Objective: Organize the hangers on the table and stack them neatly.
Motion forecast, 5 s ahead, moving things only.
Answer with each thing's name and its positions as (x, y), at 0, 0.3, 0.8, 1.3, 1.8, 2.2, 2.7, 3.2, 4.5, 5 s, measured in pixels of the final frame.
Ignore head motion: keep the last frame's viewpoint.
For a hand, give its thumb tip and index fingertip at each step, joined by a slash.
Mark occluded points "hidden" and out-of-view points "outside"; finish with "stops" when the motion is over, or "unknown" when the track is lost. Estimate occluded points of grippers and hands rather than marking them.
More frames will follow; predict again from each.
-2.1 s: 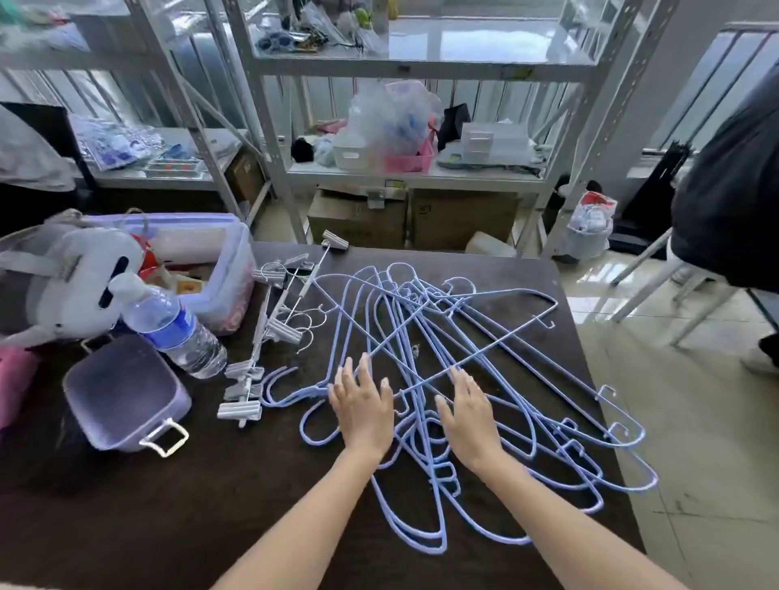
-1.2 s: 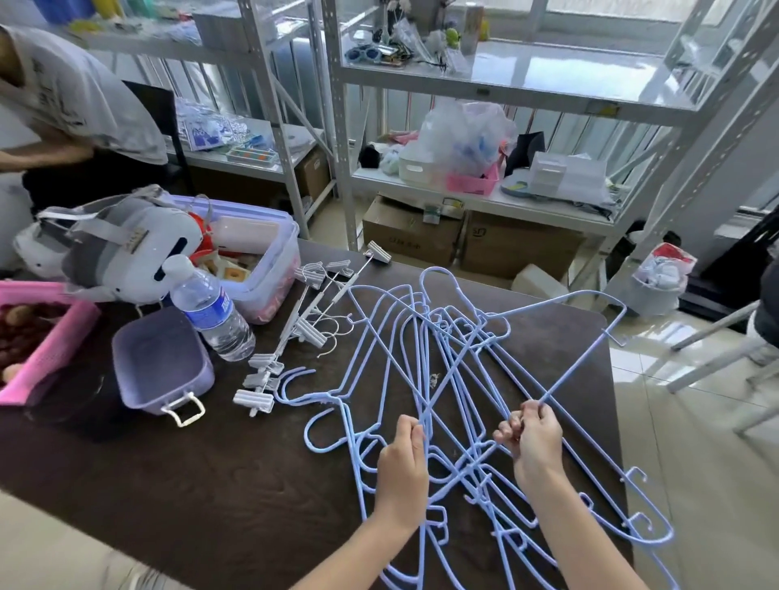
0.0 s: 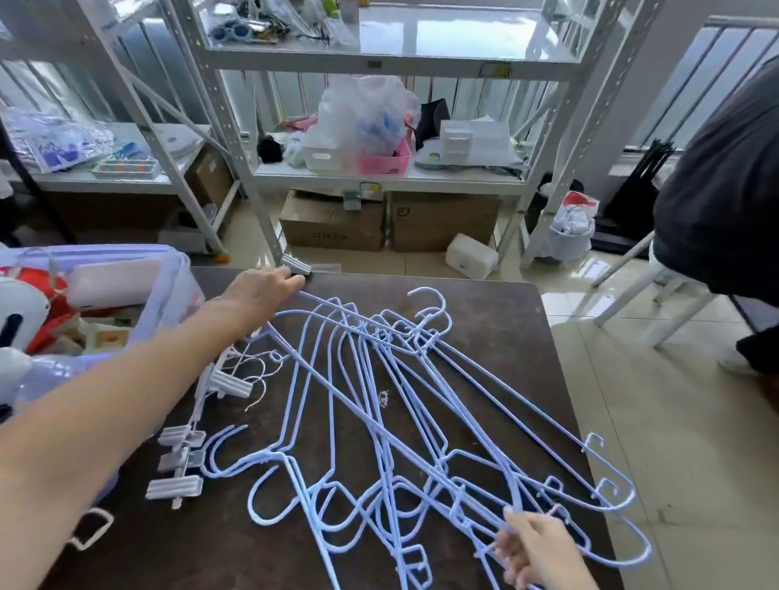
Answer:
bunch of light blue plastic hangers: (399, 401) (405, 401) (404, 405) (397, 411) (384, 430) (375, 436) (367, 450) (471, 522) (421, 446) (383, 430)
left hand: (272, 286)/(296, 277) (282, 306)/(303, 294) (330, 321)/(338, 314) (298, 318)/(316, 316) (255, 356)/(278, 349) (216, 405)/(234, 388) (222, 491)/(225, 460) outside (135, 486)/(255, 386) unknown
right hand: (504, 506)/(502, 546) (496, 494)/(509, 526) (488, 445)/(498, 449) (493, 437)/(498, 441) (494, 444)/(490, 448) (491, 416)/(507, 434) (469, 365)/(463, 356) (517, 384)/(526, 379) (762, 527)/(754, 472) outside/(450, 581)

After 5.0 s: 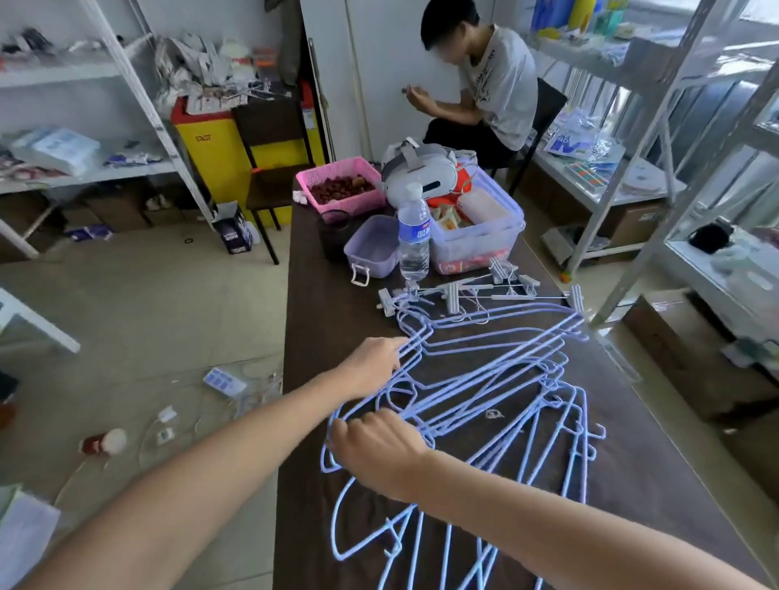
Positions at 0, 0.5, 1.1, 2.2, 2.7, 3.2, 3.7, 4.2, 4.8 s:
bunch of light blue plastic hangers: (453, 371) (449, 378) (451, 385) (450, 385) (448, 377) (451, 382) (447, 385) (440, 389) (445, 403)
right hand: (343, 450)/(374, 454) (339, 479)/(356, 455) (493, 369)/(528, 342) (550, 364)/(572, 365) (487, 376)/(492, 400) (499, 392)/(490, 407) (492, 395)/(490, 405) (484, 390)/(484, 413) (499, 408)/(492, 414)

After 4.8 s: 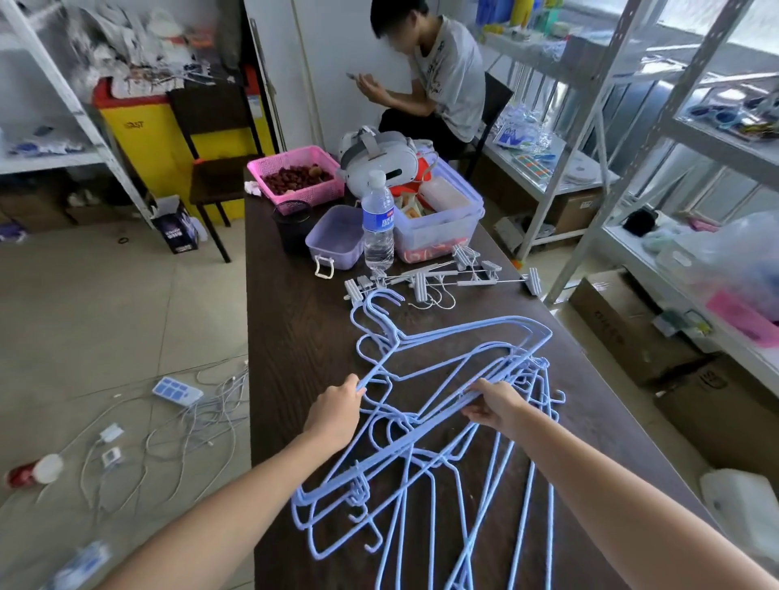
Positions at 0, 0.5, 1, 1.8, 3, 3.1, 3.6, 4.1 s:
bunch of light blue plastic hangers: (421, 389) (430, 414) (436, 412) (457, 425) (417, 406) (416, 402) (405, 392) (395, 377)
left hand: (361, 383)/(356, 392) (372, 410)/(363, 416) (384, 412)/(376, 427) (374, 429)/(362, 421) (372, 419)/(367, 432) (366, 412)/(362, 426) (349, 405)/(348, 430) (332, 408)/(329, 434)
right hand: (472, 389)/(467, 395) (481, 410)/(477, 414) (480, 375)/(476, 390) (534, 372)/(534, 407) (456, 391)/(453, 398) (452, 385)/(451, 400) (468, 357)/(462, 411) (490, 369)/(485, 396)

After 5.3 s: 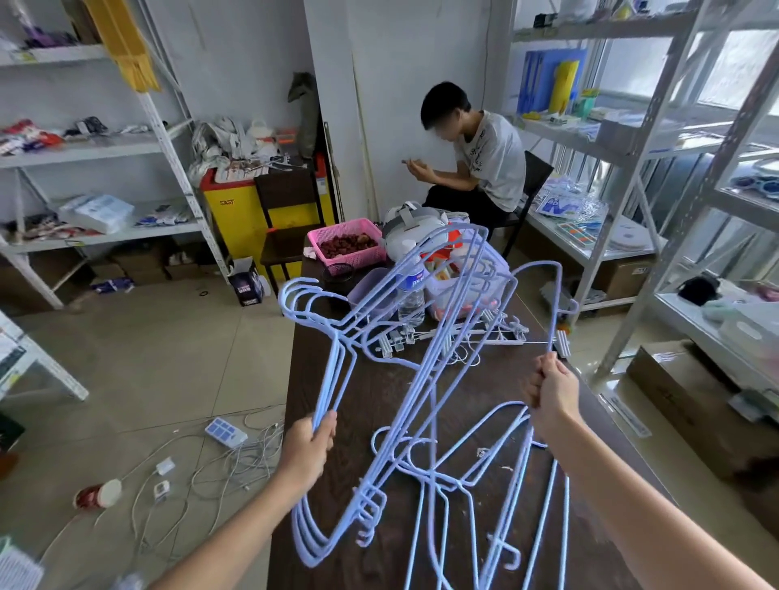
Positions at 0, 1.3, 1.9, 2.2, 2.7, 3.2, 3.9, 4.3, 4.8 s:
bunch of light blue plastic hangers: (392, 377) (420, 390) (394, 379) (394, 375) (473, 417) (493, 415) (503, 444) (501, 447) (491, 444)
left hand: (329, 411)/(329, 436) (381, 415)/(383, 441) (397, 437)/(396, 450) (399, 421)/(408, 426) (418, 450)/(426, 450) (441, 438)/(427, 419) (450, 369)/(457, 371) (399, 362)/(414, 376) (399, 384)/(414, 391)
right hand: (551, 351)/(541, 367) (455, 346)/(440, 348) (369, 303)/(379, 316) (378, 286)/(386, 320) (509, 387)/(513, 393) (496, 432)/(508, 425) (467, 414)/(462, 416) (467, 401)/(452, 397) (455, 407)/(452, 409)

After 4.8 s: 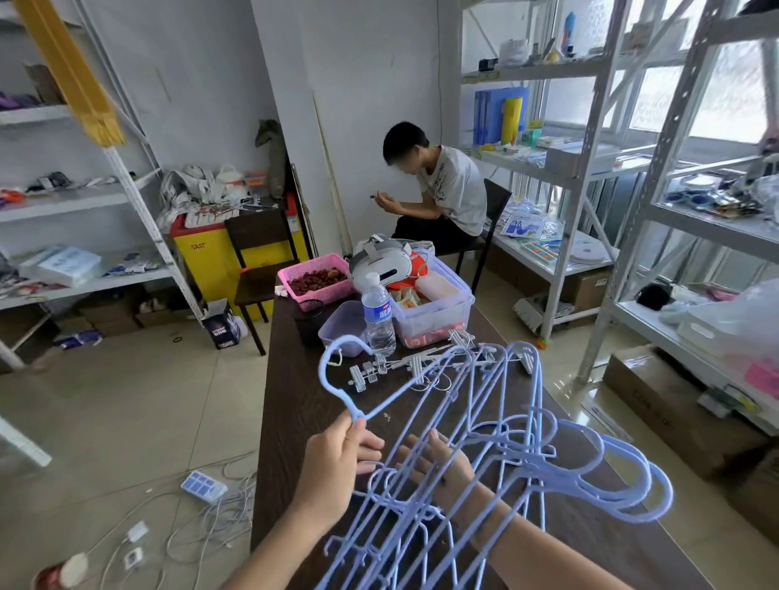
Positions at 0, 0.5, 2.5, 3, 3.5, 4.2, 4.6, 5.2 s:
bunch of light blue plastic hangers: (456, 468) (459, 480) (452, 469) (450, 470) (376, 472) (484, 505) (486, 515) (482, 518)
left hand: (361, 417)/(376, 422) (371, 413)/(387, 419) (467, 488)/(450, 483) (483, 515)/(460, 473) (384, 422)/(372, 442) (441, 520)/(442, 534) (454, 521)/(453, 536) (456, 524)/(406, 504)
right hand: (424, 434)/(420, 436) (433, 453)/(427, 455) outside unknown

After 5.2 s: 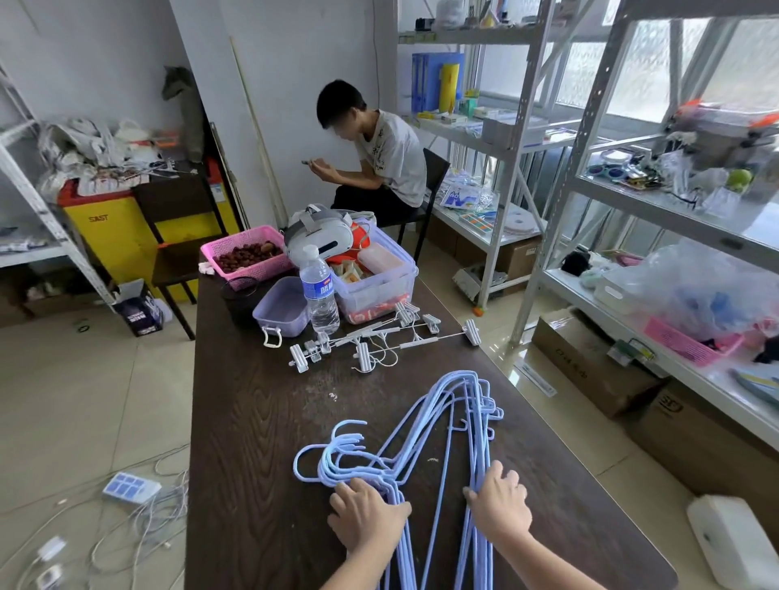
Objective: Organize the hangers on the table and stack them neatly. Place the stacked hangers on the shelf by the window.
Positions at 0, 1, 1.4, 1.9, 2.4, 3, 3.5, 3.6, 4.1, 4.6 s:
bunch of light blue plastic hangers: (432, 487) (390, 460) (382, 449) (356, 445) (350, 431) (344, 429) (351, 441) (352, 435) (342, 425) (559, 332)
left hand: (407, 496)/(357, 484) (344, 502)/(326, 489) (348, 481)/(346, 473) (307, 457)/(318, 420) (332, 429)/(326, 395) (303, 459)/(280, 423) (256, 474)/(238, 469) (257, 467)/(238, 468) (255, 455)/(232, 460) (447, 303)/(434, 306)
right hand: (468, 481)/(490, 475) (413, 481)/(441, 458) (427, 454)/(474, 439) (408, 435)/(399, 391) (356, 434)/(352, 392) (413, 431)/(420, 389) (433, 432)/(447, 413) (433, 428)/(446, 412) (418, 410)/(440, 404) (685, 337)/(696, 365)

